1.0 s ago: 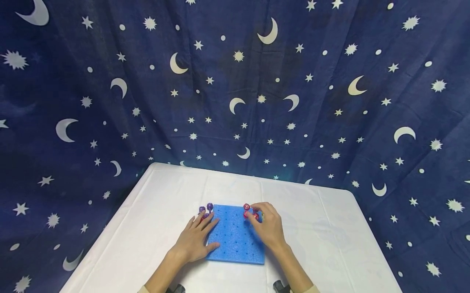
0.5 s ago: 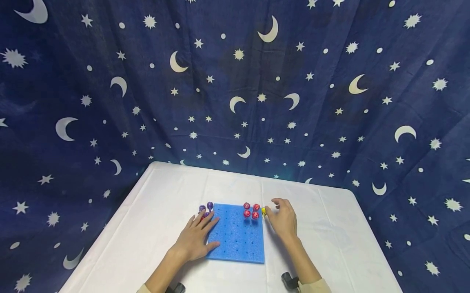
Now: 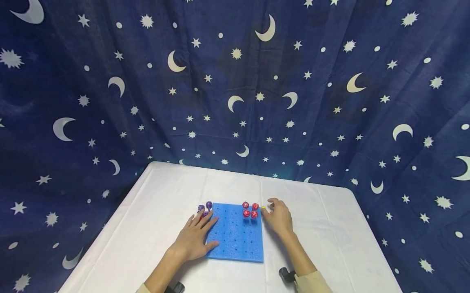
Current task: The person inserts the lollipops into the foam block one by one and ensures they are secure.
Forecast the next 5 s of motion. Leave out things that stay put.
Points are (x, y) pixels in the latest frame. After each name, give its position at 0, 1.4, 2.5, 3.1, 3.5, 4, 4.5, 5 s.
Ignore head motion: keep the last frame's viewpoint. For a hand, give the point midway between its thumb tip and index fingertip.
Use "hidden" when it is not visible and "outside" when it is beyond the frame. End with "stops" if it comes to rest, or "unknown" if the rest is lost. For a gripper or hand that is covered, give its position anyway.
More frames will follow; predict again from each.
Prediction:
red and yellow lollipop: (263, 210) (264, 208) (267, 207) (265, 207) (261, 210) (258, 214) (255, 215) (253, 216)
right hand: (267, 206) (264, 208) (268, 206) (266, 207) (262, 211) (258, 214) (254, 216) (253, 216)

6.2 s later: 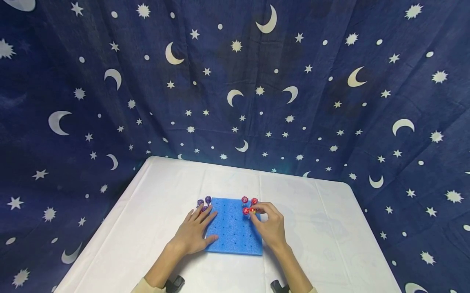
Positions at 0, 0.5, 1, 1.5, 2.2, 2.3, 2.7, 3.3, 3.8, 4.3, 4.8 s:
right hand: (253, 211) (253, 212) (252, 215) (253, 214) (260, 218) (260, 220) (257, 229) (255, 236) (254, 236) unknown

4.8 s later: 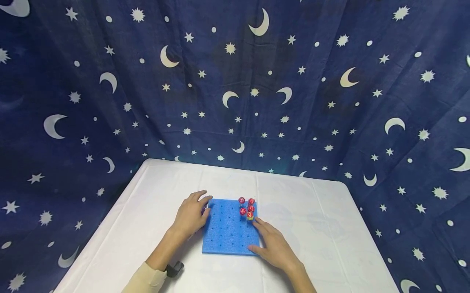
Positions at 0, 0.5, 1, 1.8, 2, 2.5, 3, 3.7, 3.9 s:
purple lollipop: (205, 200) (205, 200) (206, 199) (206, 199) (206, 197) (204, 193) (204, 190) (210, 189) (211, 190)
left hand: (211, 204) (208, 198) (208, 200) (208, 201) (207, 200) (206, 195) (206, 192) (212, 191) (213, 192)

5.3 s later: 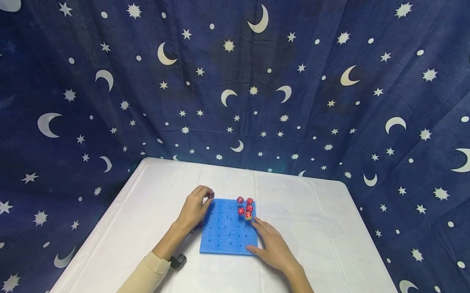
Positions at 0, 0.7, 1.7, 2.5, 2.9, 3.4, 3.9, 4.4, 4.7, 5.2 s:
purple lollipop: hidden hidden (196, 203) (195, 203) (196, 200) (195, 200) (194, 197) (196, 194) (199, 194) (207, 198)
left hand: (213, 198) (214, 201) (201, 200) (198, 204) (198, 205) (197, 202) (197, 197) (199, 196) (202, 196) (210, 201)

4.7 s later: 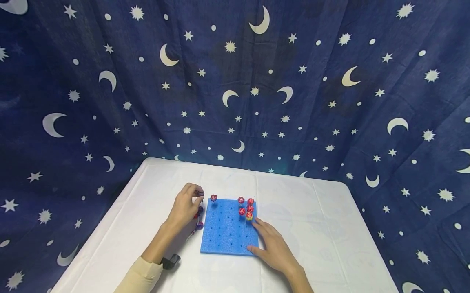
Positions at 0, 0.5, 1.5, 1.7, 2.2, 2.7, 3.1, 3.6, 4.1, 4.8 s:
purple lollipop: (201, 194) (208, 198) (211, 204) (211, 204) (212, 208) stops
left hand: (203, 196) (211, 201) (214, 207) (214, 208) (215, 212) (216, 210) (208, 205) (205, 209) (204, 212) (202, 211)

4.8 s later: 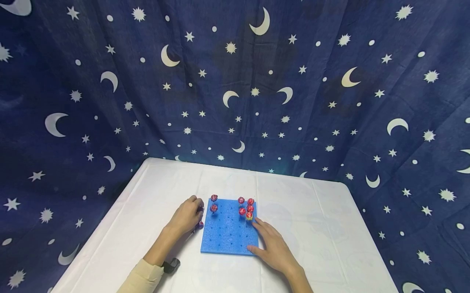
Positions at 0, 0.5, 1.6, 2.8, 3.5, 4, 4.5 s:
purple lollipop: (201, 208) (200, 205) (198, 201) (212, 202) (217, 202) stops
left hand: (202, 212) (202, 208) (201, 203) (217, 204) (221, 205) stops

